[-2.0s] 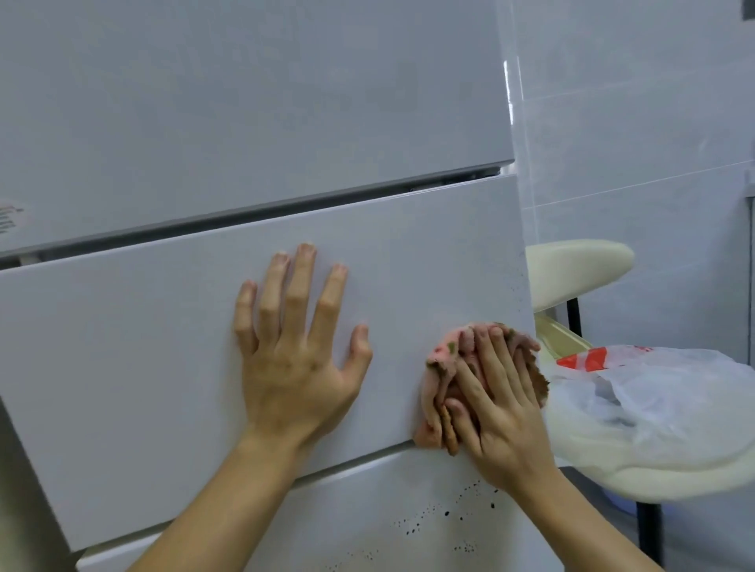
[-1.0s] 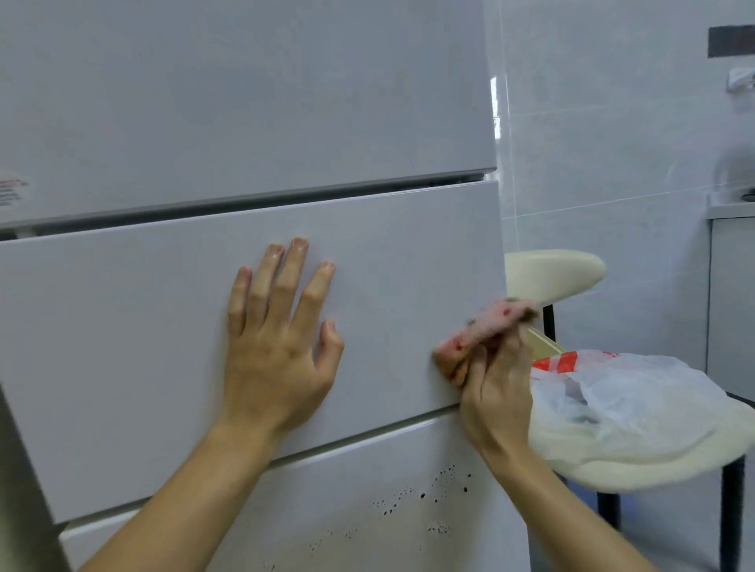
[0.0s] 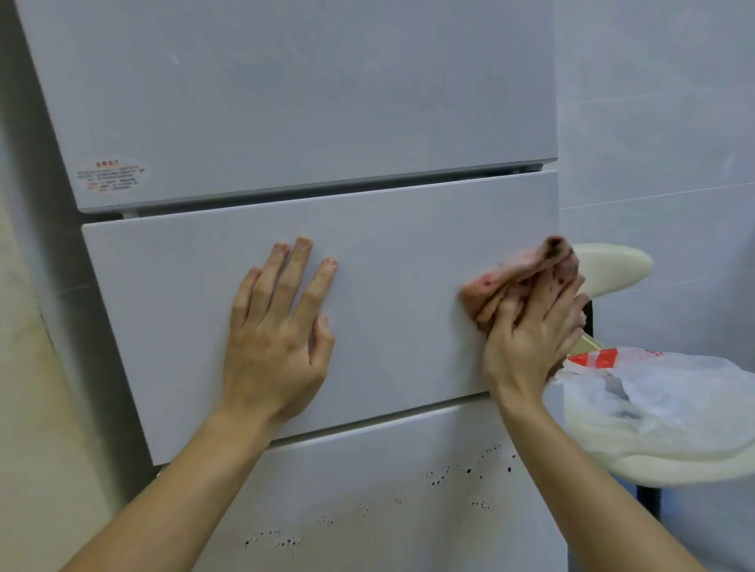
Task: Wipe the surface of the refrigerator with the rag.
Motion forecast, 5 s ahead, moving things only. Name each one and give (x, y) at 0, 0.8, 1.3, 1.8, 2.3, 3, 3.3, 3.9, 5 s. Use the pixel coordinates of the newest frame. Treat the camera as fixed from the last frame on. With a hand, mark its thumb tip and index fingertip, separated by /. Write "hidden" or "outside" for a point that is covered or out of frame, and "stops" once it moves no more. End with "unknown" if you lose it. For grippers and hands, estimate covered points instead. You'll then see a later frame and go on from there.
pink patterned rag: (527, 297) (419, 216) (357, 385) (318, 281) (413, 328) (300, 303) (310, 385) (452, 280) (145, 278)
left hand: (316, 309)/(322, 251) (296, 327)/(293, 268) (240, 346)/(232, 287) (174, 350)/(160, 294) (175, 351)/(150, 296) (173, 350)/(151, 298) (179, 348)/(154, 297) (163, 346)/(147, 295) (63, 359)/(24, 301)
right hand: (514, 289)/(552, 260) (386, 227)/(395, 182) (335, 398)/(318, 361) (299, 287)/(324, 239) (399, 339)/(409, 286) (279, 320)/(286, 268) (301, 392)/(285, 347) (434, 277)/(474, 244) (119, 303)/(116, 250)

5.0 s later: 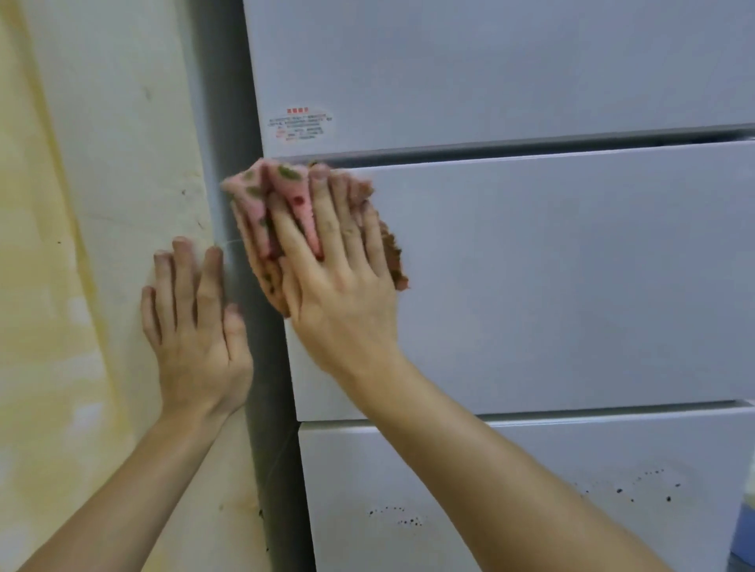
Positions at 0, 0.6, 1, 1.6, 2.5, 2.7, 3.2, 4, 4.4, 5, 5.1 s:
pink patterned rag: (314, 233) (600, 351) (513, 276) (436, 378) (361, 374) (341, 444) (364, 543) outside (363, 491) (373, 546) (393, 493)
left hand: (226, 306)/(201, 246) (304, 314)/(263, 262) (304, 315)/(261, 263) (287, 333)/(263, 271) (236, 359)/(201, 315) (234, 358)/(198, 316) (242, 417)/(211, 371) (251, 493)/(228, 456) stops
right hand: (289, 256)/(291, 202) (579, 363)/(614, 308) (480, 288)/(519, 236) (437, 391)/(419, 337) (333, 395)/(349, 348) (325, 461)/(330, 420) (378, 552)/(351, 512) outside (344, 504)/(358, 460) (384, 548)/(359, 512) (381, 503)/(377, 471)

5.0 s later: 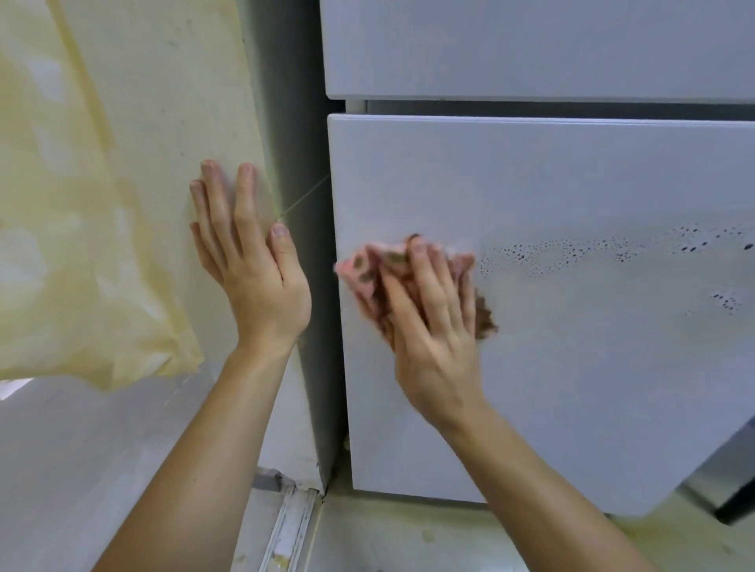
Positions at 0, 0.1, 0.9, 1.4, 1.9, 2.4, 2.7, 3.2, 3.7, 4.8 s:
pink patterned rag: (413, 290) (451, 218) (482, 215) (434, 368) (491, 269) (502, 292) (558, 216) (549, 321) (544, 378) (609, 342)
left hand: (268, 222)/(237, 173) (268, 222)/(236, 172) (276, 234)/(239, 178) (342, 250)/(321, 197) (376, 255)/(363, 204) (395, 258)/(387, 205) (410, 264)/(411, 204) (460, 279)/(469, 212) (464, 272)/(470, 211) (547, 271)/(536, 200)
right hand: (423, 299)/(401, 247) (431, 235)/(434, 187) (479, 246)/(487, 175) (452, 392)/(414, 349) (478, 290)/(484, 235) (509, 321)/(500, 257) (541, 243)/(558, 187) (550, 342)/(548, 280) (529, 393)/(531, 351) (583, 353)/(598, 310)

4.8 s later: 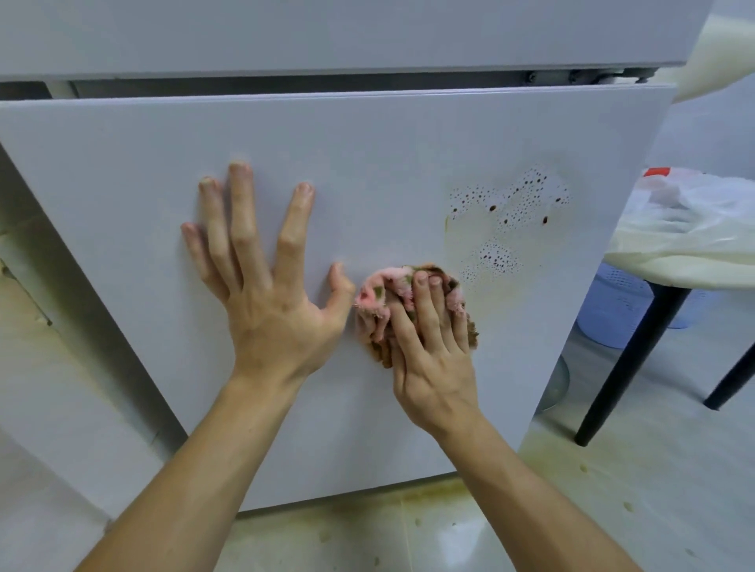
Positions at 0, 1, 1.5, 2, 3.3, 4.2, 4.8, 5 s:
pink patterned rag: (413, 315) (485, 188) (481, 292) (545, 164) (601, 171) (613, 147) (576, 265) (576, 185)
left hand: (331, 256)/(292, 184) (335, 257)/(336, 180) (394, 261)/(395, 185) (399, 258)/(400, 186) (409, 255)/(416, 180) stops
right hand: (399, 330)/(394, 286) (460, 217)/(493, 146) (458, 315)/(487, 260) (514, 194)/(569, 121) (574, 191)/(638, 131) (589, 185)/(636, 151) (532, 269)/(614, 234) (527, 205)/(581, 154)

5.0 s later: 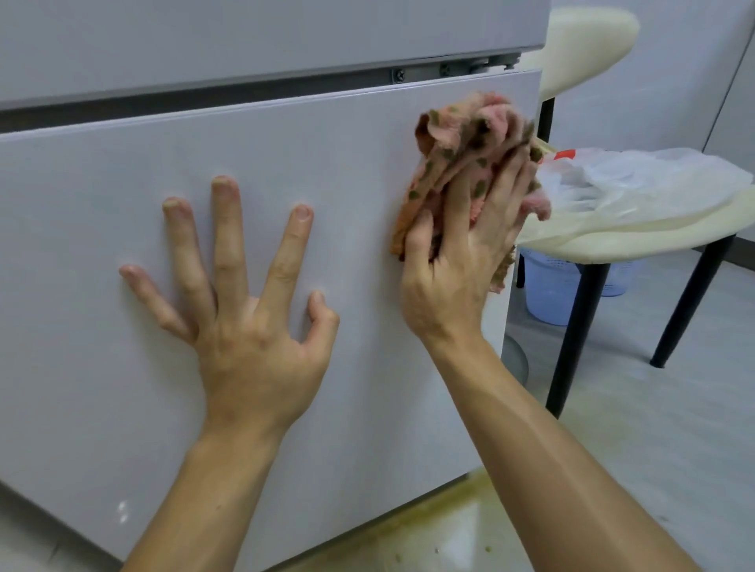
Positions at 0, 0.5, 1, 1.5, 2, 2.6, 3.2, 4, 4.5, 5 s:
pink patterned rag: (472, 183) (435, 357) (369, 348) (439, 222) (479, 362) (400, 371) (310, 296) (179, 291) (145, 293) (147, 472)
left hand: (309, 283)/(292, 202) (297, 288)/(284, 205) (221, 322)/(214, 219) (235, 307)/(216, 221) (281, 300)/(260, 229) (277, 300)/(257, 227) (178, 329)/(146, 251) (46, 364)/(4, 294) (0, 382)/outside outside
right hand: (428, 210)/(471, 150) (399, 375)/(455, 334) (348, 371)/(351, 321) (401, 245)/(460, 196) (452, 366)/(501, 352) (366, 397)/(398, 343) (283, 344)/(280, 285) (167, 334)/(157, 256) (173, 344)/(134, 266) (165, 484)/(118, 456)

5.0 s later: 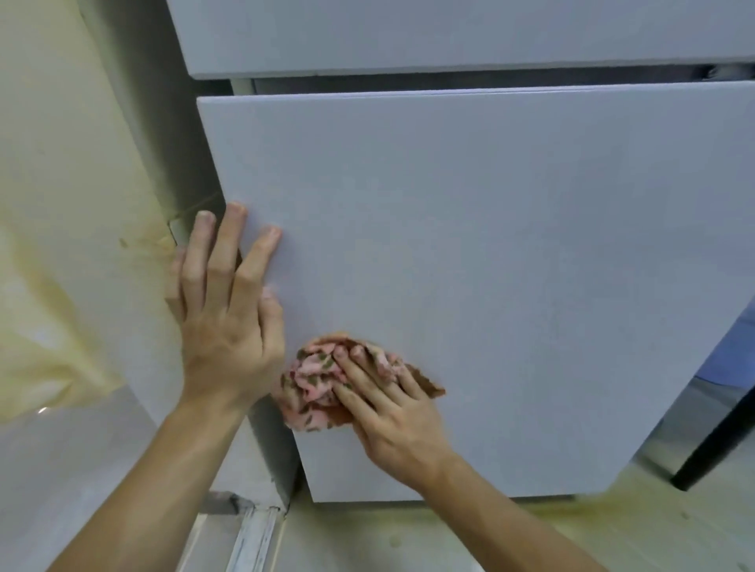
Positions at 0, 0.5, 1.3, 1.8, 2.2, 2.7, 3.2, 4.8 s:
pink patterned rag: (348, 381) (295, 185) (323, 292) (388, 322) (349, 368) (345, 432) (391, 375) (359, 311)
left hand: (260, 285)/(262, 225) (229, 288)/(211, 222) (265, 264)/(260, 239) (296, 274)/(322, 281) (306, 304)/(325, 306) (333, 343)/(283, 364) (254, 331)/(299, 234) (148, 290)/(173, 218)
right hand: (355, 396)/(335, 361) (290, 225)/(298, 146) (320, 307)/(310, 243) (409, 281)/(385, 213) (405, 388)/(413, 364) (392, 323)/(395, 295) (459, 263)/(431, 175) (432, 302)/(473, 148)

